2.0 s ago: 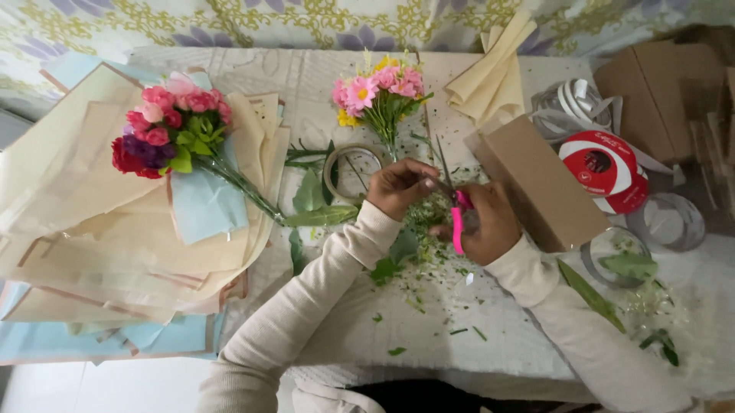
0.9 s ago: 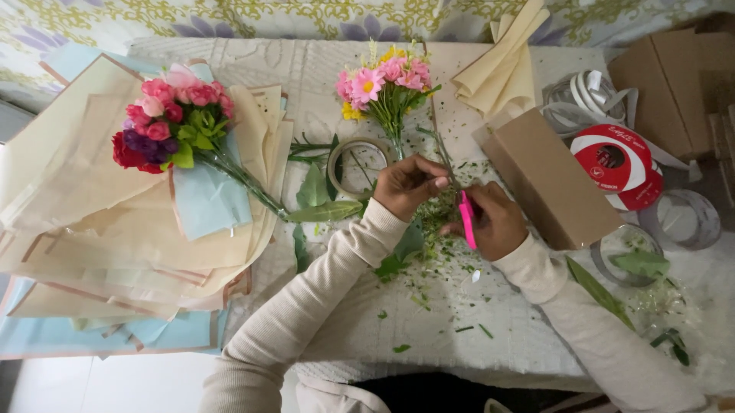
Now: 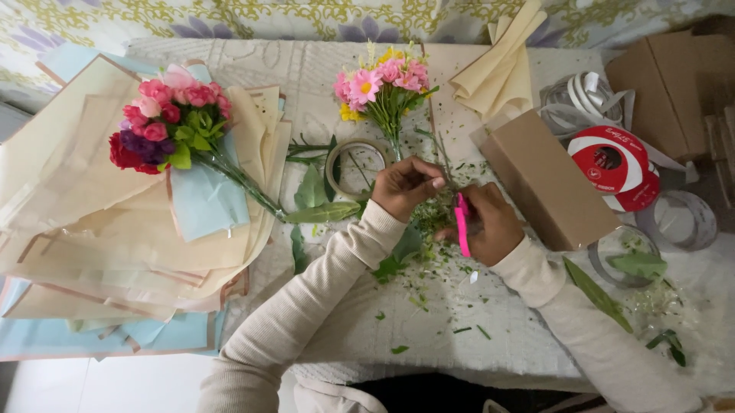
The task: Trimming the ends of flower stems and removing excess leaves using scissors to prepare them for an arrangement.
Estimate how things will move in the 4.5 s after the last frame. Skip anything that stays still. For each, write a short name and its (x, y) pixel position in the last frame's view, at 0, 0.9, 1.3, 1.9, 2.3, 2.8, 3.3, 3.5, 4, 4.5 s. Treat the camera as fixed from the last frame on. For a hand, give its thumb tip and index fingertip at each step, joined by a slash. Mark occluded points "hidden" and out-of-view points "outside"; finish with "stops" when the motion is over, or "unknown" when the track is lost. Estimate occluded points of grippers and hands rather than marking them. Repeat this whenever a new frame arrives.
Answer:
left hand: (442, 177)/(442, 174) (445, 175)/(435, 164) (447, 178)/(435, 169) (441, 174)/(429, 169) (446, 182)/(433, 176) (446, 179)/(430, 177) (447, 180)/(429, 180) (445, 180)/(427, 180) (448, 182)/(429, 185) (442, 178)/(422, 182)

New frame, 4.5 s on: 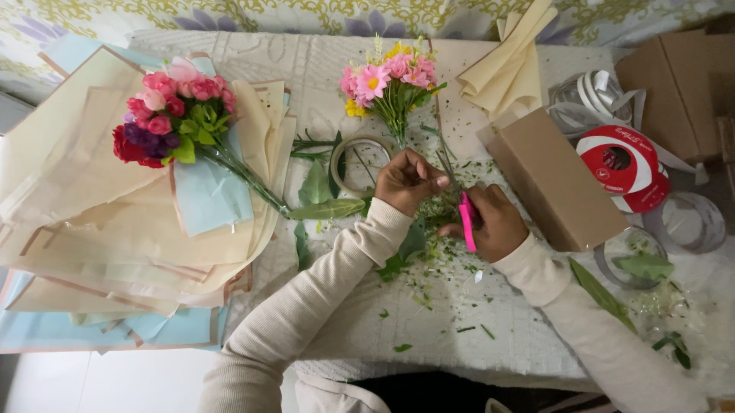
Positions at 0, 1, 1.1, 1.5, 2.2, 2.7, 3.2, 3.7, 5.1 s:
right hand: (439, 234)/(463, 203) (439, 236)/(458, 197) (440, 235)/(460, 200) (448, 230)/(471, 204) (453, 225)/(473, 204) (448, 226)/(471, 207) (448, 222)/(470, 202) (448, 216)/(468, 200) (447, 227)/(467, 200)

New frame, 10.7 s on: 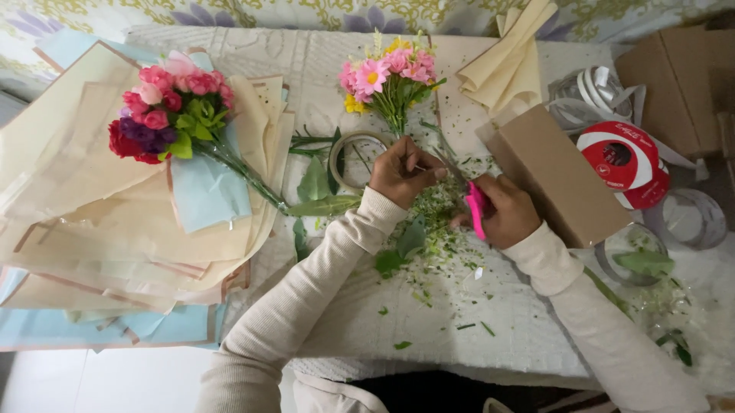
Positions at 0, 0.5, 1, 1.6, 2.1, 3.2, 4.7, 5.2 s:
left hand: (441, 167)/(412, 171) (433, 164)/(406, 168) (431, 164)/(407, 166) (433, 166)/(408, 167) (438, 169)/(406, 166) (441, 166)/(408, 166) (440, 173)/(413, 164) (449, 184)/(419, 171)

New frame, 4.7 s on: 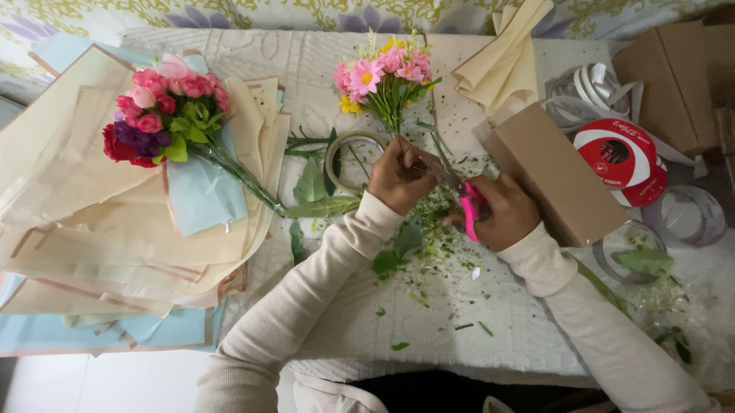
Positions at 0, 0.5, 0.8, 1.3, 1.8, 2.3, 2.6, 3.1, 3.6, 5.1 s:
thin flower stem piece: (427, 171) (431, 179) (422, 181) (425, 180) (427, 181) (429, 186) (433, 183) (437, 176) (432, 174) (423, 180)
left hand: (434, 171)/(408, 163) (443, 183)/(413, 170) (438, 182)/(411, 169) (437, 178)/(412, 173) (444, 188)/(416, 173) (445, 194)/(416, 178) (448, 188)/(420, 177) (443, 176)/(441, 175) (441, 169)/(445, 167) (433, 179)/(419, 169)
right hand: (444, 213)/(465, 191) (443, 214)/(466, 189) (442, 220)/(467, 188) (440, 226)/(464, 195) (443, 234)/(465, 198) (442, 234)/(465, 203) (444, 235)/(464, 201) (445, 215)/(466, 192) (449, 212)/(467, 187) (443, 227)/(467, 197)

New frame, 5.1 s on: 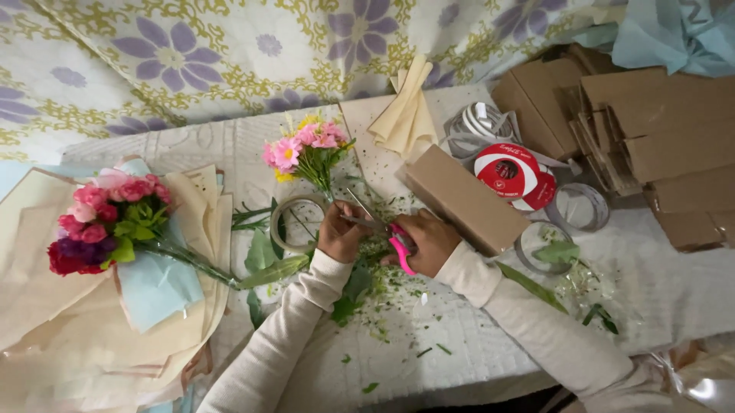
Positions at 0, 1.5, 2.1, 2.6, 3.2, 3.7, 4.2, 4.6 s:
left hand: (366, 223)/(351, 217) (367, 220)/(346, 220) (368, 225)/(344, 220) stops
right hand: (381, 263)/(395, 232) (382, 256)/(396, 231) (380, 267)/(397, 234) (387, 254)/(394, 233) (378, 257)/(395, 233) (379, 258)/(398, 235) (381, 257)/(394, 227) (381, 247)/(392, 225)

